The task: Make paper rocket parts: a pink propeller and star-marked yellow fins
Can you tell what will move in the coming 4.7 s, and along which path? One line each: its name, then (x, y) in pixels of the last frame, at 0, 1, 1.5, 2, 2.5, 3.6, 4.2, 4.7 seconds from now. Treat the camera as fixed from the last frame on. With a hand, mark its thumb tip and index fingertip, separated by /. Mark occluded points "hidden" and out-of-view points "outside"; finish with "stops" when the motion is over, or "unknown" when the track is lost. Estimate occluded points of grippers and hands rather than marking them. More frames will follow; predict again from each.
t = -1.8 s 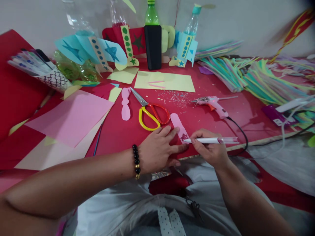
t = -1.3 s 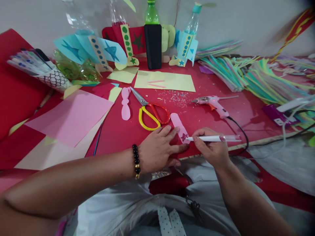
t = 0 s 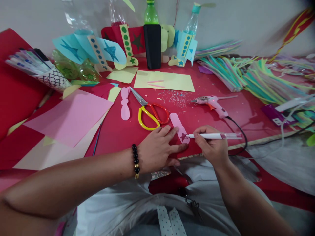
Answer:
left hand: (182, 164)/(189, 145) (182, 164)/(189, 145) (182, 164)/(189, 145) (182, 164)/(189, 144) (182, 165)/(189, 144) (181, 165)/(189, 145) (180, 146)/(183, 133) (177, 120)/(174, 110)
right hand: (195, 134)/(194, 137) (196, 135)/(195, 138) (196, 135)/(195, 139) (195, 136)/(194, 139) (195, 135)/(194, 139) (198, 132)/(197, 136) (205, 124)/(200, 122) (201, 126)/(196, 122)

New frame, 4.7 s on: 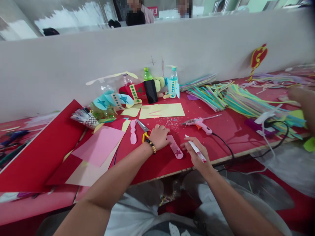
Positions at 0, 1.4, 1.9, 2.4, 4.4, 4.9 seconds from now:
rounded pink paper strip with star: (175, 147) (146, 113) hidden hidden (148, 115) (148, 115)
yellow paper fin with rounded end: (130, 111) (130, 111) (130, 111) (157, 106) (178, 148) (176, 151)
left hand: (172, 141)/(169, 133) (146, 106)/(144, 103) unknown
right hand: (187, 144)/(185, 141) (186, 145)/(185, 141) (186, 145)/(184, 141) (185, 145)/(183, 142) (190, 144)/(195, 138) (189, 146)/(193, 141)

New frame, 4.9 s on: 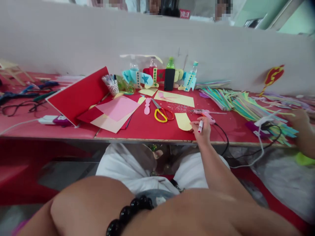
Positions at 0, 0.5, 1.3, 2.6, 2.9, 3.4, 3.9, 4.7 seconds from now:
white marker pen with pink cap: (201, 125) (205, 131) (207, 135) (197, 142) (199, 144) (203, 150) (201, 150) (197, 140)
yellow paper fin with rounded end: (184, 121) (184, 124) (191, 125) (188, 129) (188, 130) (186, 133) (185, 133) (184, 127)
right hand: (193, 124)/(198, 121) (193, 127)/(201, 124) (194, 131)/(200, 128) (189, 141)/(191, 136) (194, 138)/(192, 138) (195, 144)/(194, 143) (195, 144)/(193, 143) (193, 135)/(190, 133)

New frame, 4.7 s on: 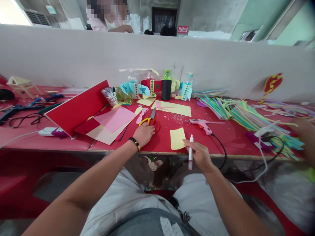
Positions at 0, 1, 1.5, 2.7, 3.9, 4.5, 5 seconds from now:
white marker pen with pink cap: (190, 152) (179, 132) (177, 121) (175, 122) (177, 122) (176, 122) (178, 122)
yellow paper fin with rounded end: (178, 138) (165, 130) stops
left hand: (156, 131)/(157, 132) (164, 149)/(165, 136) (163, 155)/(165, 138) (163, 153)/(165, 137) (163, 151)/(165, 136) stops
right hand: (187, 147)/(183, 145) (174, 129)/(171, 129) (169, 122)/(168, 123) (167, 123)/(168, 124) (168, 123)/(169, 124) (166, 123)/(168, 124) (169, 123)/(171, 125)

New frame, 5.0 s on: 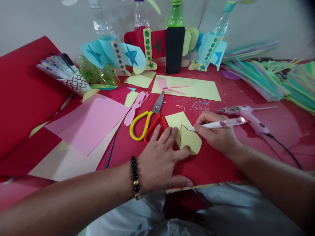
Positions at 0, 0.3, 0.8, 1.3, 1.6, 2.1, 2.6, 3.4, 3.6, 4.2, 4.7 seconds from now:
white marker pen with pink cap: (218, 125) (222, 124) (211, 131) (206, 133) (216, 124) (220, 120) (220, 121) (214, 135) (213, 137) (208, 135) (211, 134)
right hand: (194, 125)/(199, 130) (200, 127)/(205, 133) (189, 132)/(191, 133) (185, 134)/(187, 135) (194, 124)/(197, 128) (199, 120)/(203, 125) (199, 121)/(203, 126) (190, 136)/(194, 140) (188, 137)/(192, 142) (187, 135)/(188, 135) (191, 134)/(192, 136)

